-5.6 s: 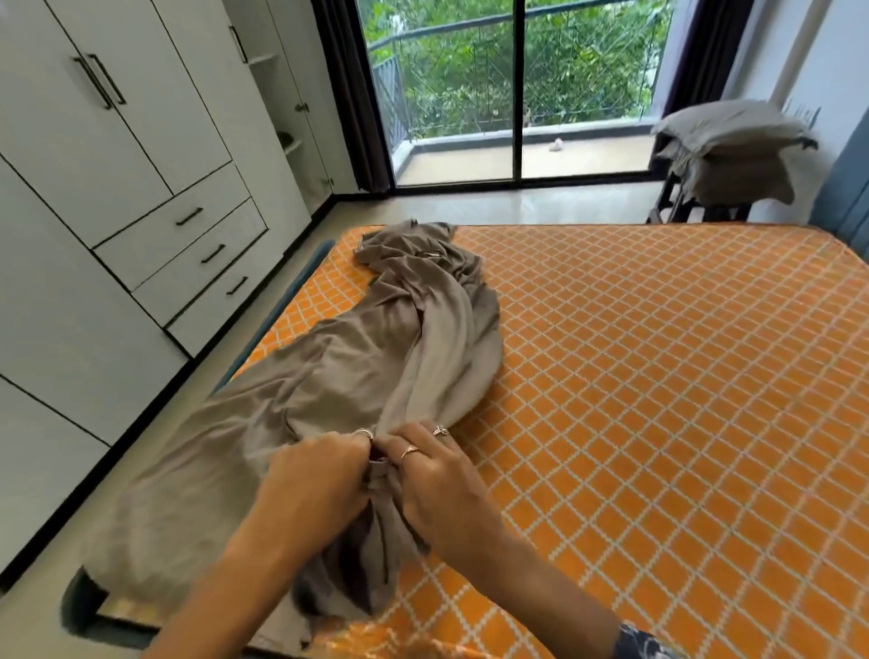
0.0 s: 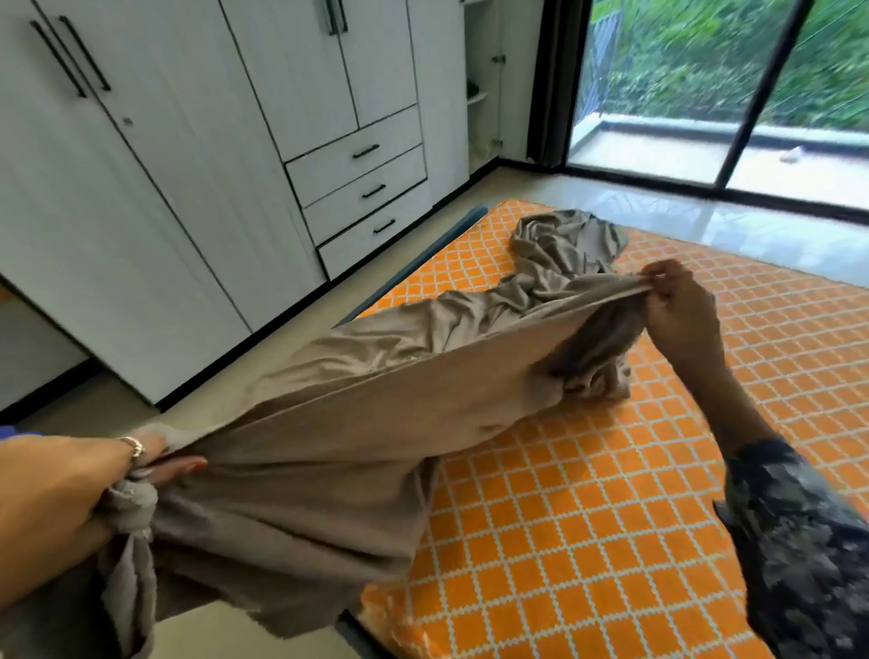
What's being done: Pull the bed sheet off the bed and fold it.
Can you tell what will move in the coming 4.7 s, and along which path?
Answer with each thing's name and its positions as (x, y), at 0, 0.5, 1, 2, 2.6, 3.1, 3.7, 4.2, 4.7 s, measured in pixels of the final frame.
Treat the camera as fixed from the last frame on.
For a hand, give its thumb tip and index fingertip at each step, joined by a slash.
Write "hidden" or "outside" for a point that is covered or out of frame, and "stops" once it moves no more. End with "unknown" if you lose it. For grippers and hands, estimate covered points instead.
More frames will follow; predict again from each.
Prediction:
brown bed sheet: hidden (402, 386) (434, 21) (456, 351) (514, 396) (535, 422) (528, 406) (560, 347) (539, 368)

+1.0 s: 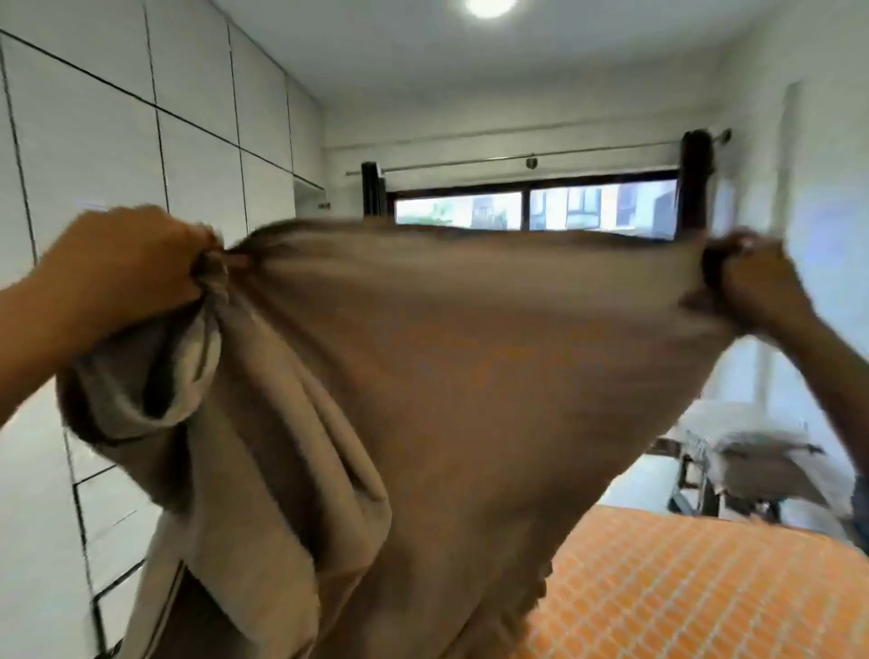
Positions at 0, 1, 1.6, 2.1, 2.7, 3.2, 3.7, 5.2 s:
brown bed sheet: (394, 421) outside outside outside outside outside outside outside
left hand: (205, 274)/(196, 255) outside outside outside outside outside outside (401, 607)/(359, 604)
right hand: (678, 323)/(669, 324) outside outside outside outside unknown

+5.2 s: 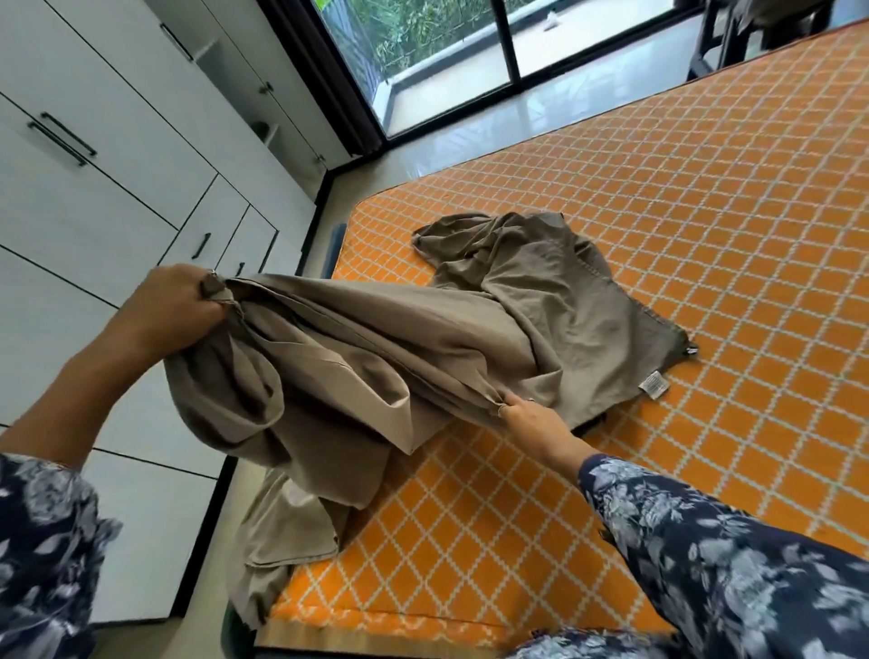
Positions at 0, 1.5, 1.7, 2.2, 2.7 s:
brown bed sheet: (421, 353) (403, 397) (366, 382) (344, 363) (431, 474)
left hand: (225, 295)/(211, 306) (246, 324)/(247, 320) (207, 290)/(204, 295) (133, 359)/(129, 354) (214, 464)/(221, 455)
right hand: (508, 416)/(502, 414) (587, 503)/(595, 506) (656, 206)/(669, 209) (649, 253)/(633, 259) (676, 370)/(683, 394)

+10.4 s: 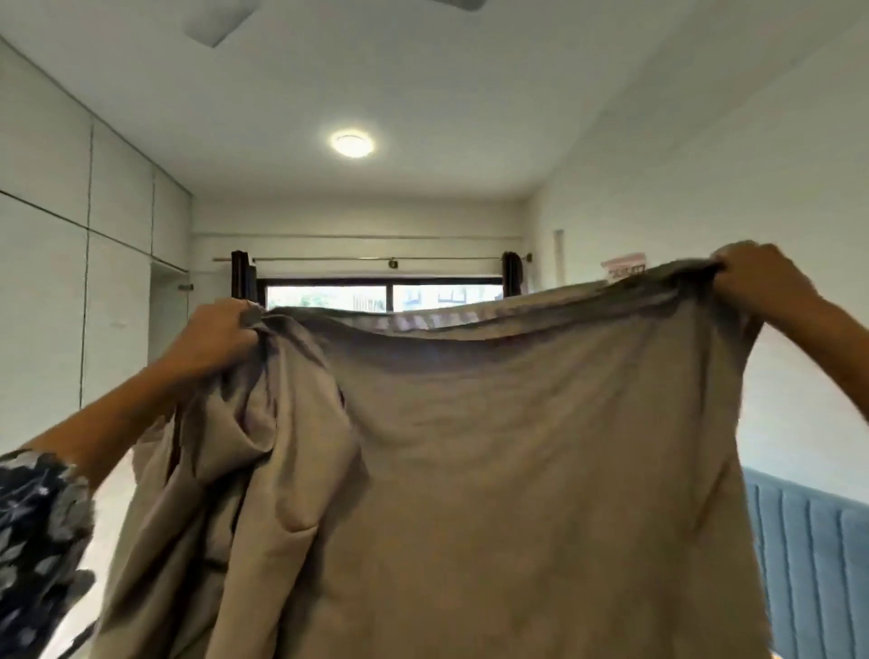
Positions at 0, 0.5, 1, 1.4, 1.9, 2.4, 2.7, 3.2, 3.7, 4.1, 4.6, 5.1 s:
brown bed sheet: (441, 482) (449, 452) outside outside outside outside outside outside outside outside outside outside
left hand: (256, 333)/(258, 340) (428, 344)/(417, 351) (345, 483)/(326, 489) outside outside outside outside outside outside outside outside outside
right hand: (713, 287)/(711, 290) (564, 347)/(571, 357) (654, 537)/(668, 548) outside outside outside outside outside outside outside outside outside

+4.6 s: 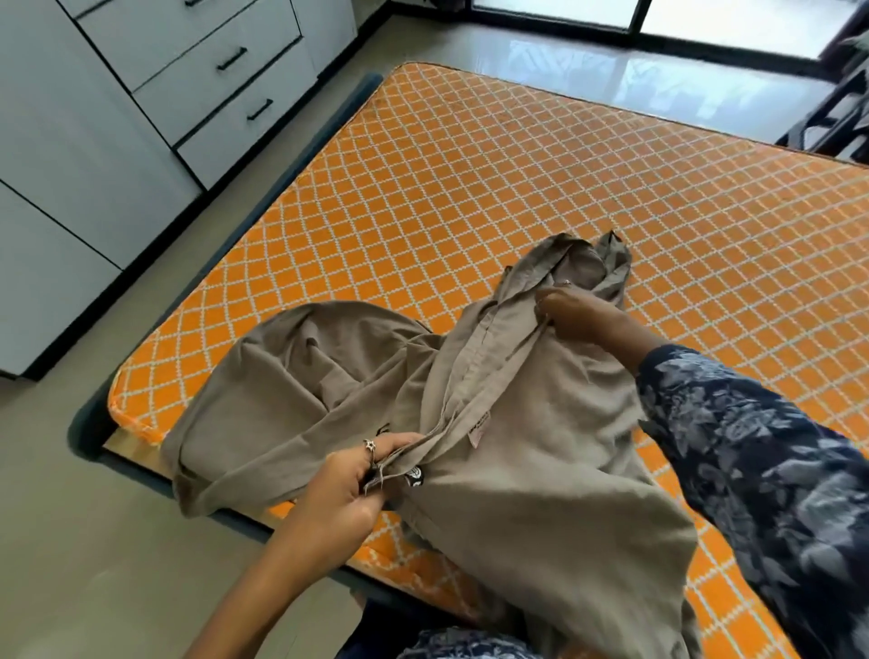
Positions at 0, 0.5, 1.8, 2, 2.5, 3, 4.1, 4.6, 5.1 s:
brown bed sheet: (455, 428) (438, 426) (436, 428) (437, 433) (435, 431) (422, 440) (447, 388) hidden hidden
left hand: (392, 477)/(438, 443) (351, 479)/(386, 438) (344, 491)/(383, 440) (342, 491)/(379, 438) (346, 487)/(375, 440) (320, 508)/(360, 460) (266, 246)/(300, 230) unknown
right hand: (558, 317)/(546, 322) (495, 332)/(475, 329) (488, 351)/(474, 349) (493, 344)/(492, 337) (510, 328)/(501, 334) (454, 332)/(423, 330) (620, 193)/(613, 198) unknown

